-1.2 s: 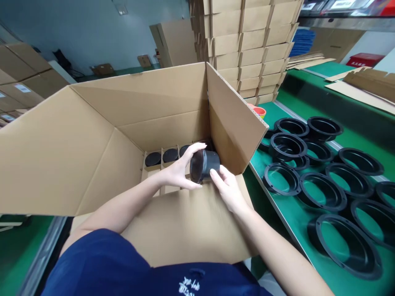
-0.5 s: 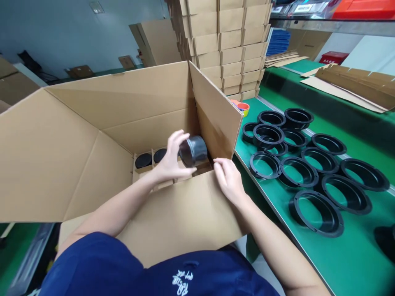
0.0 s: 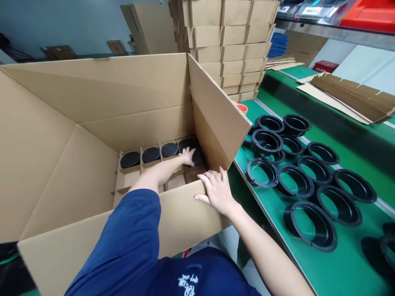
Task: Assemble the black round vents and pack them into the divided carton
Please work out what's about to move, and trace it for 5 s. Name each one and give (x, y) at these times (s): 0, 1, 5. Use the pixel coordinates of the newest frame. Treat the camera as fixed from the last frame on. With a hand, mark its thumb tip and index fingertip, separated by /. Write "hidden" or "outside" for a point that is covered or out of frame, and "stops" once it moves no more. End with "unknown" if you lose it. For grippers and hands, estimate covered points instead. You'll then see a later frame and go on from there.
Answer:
black round vent assembly: (194, 157) (206, 161) hidden
left hand: (194, 168)/(195, 149) (203, 133)/(192, 110) unknown
right hand: (194, 195)/(200, 176) (196, 190)/(201, 173) outside

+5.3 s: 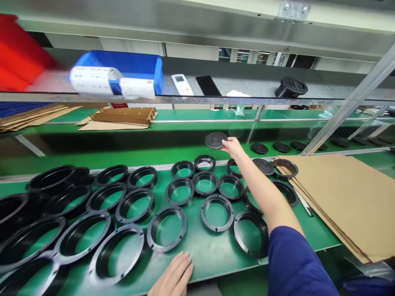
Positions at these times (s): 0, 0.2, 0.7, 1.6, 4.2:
black round louvered vent: (216, 140) (194, 170) outside outside hidden
right hand: (220, 141)/(222, 140) (205, 172)/(211, 167) (174, 290)/(169, 267) (206, 294)/(183, 265) unknown

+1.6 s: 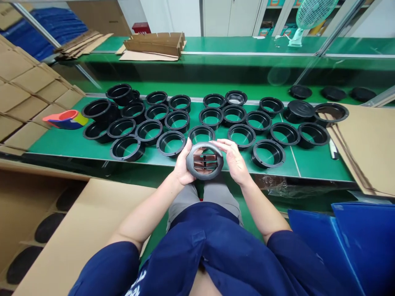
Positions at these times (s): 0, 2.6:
black round louvered vent: (205, 161) (70, 230)
black flanged mounting ring: (268, 154) (65, 209)
left hand: (188, 140)/(211, 145) (78, 246)/(67, 202)

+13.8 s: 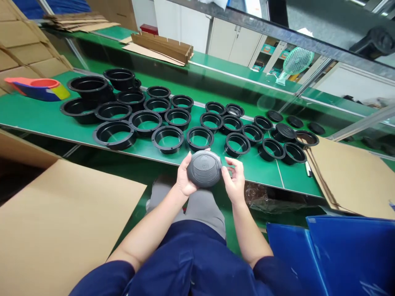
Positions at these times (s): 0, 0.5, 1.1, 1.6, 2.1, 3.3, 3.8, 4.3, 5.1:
black round louvered vent: (204, 169) (209, 171) (212, 168) (212, 168) (215, 168) stops
left hand: (193, 151)/(209, 150) (200, 151)/(215, 152) (202, 148)/(219, 151) (204, 149)/(219, 152) (207, 148)/(222, 152) (209, 149)/(224, 152) stops
right hand: (224, 169)/(226, 160) (222, 170)/(211, 162) (239, 160)/(223, 159) (242, 161)/(228, 160) (247, 160)/(235, 159) (248, 162)/(236, 161) (248, 163)/(235, 161) (248, 163)/(235, 161) (246, 165)/(230, 160)

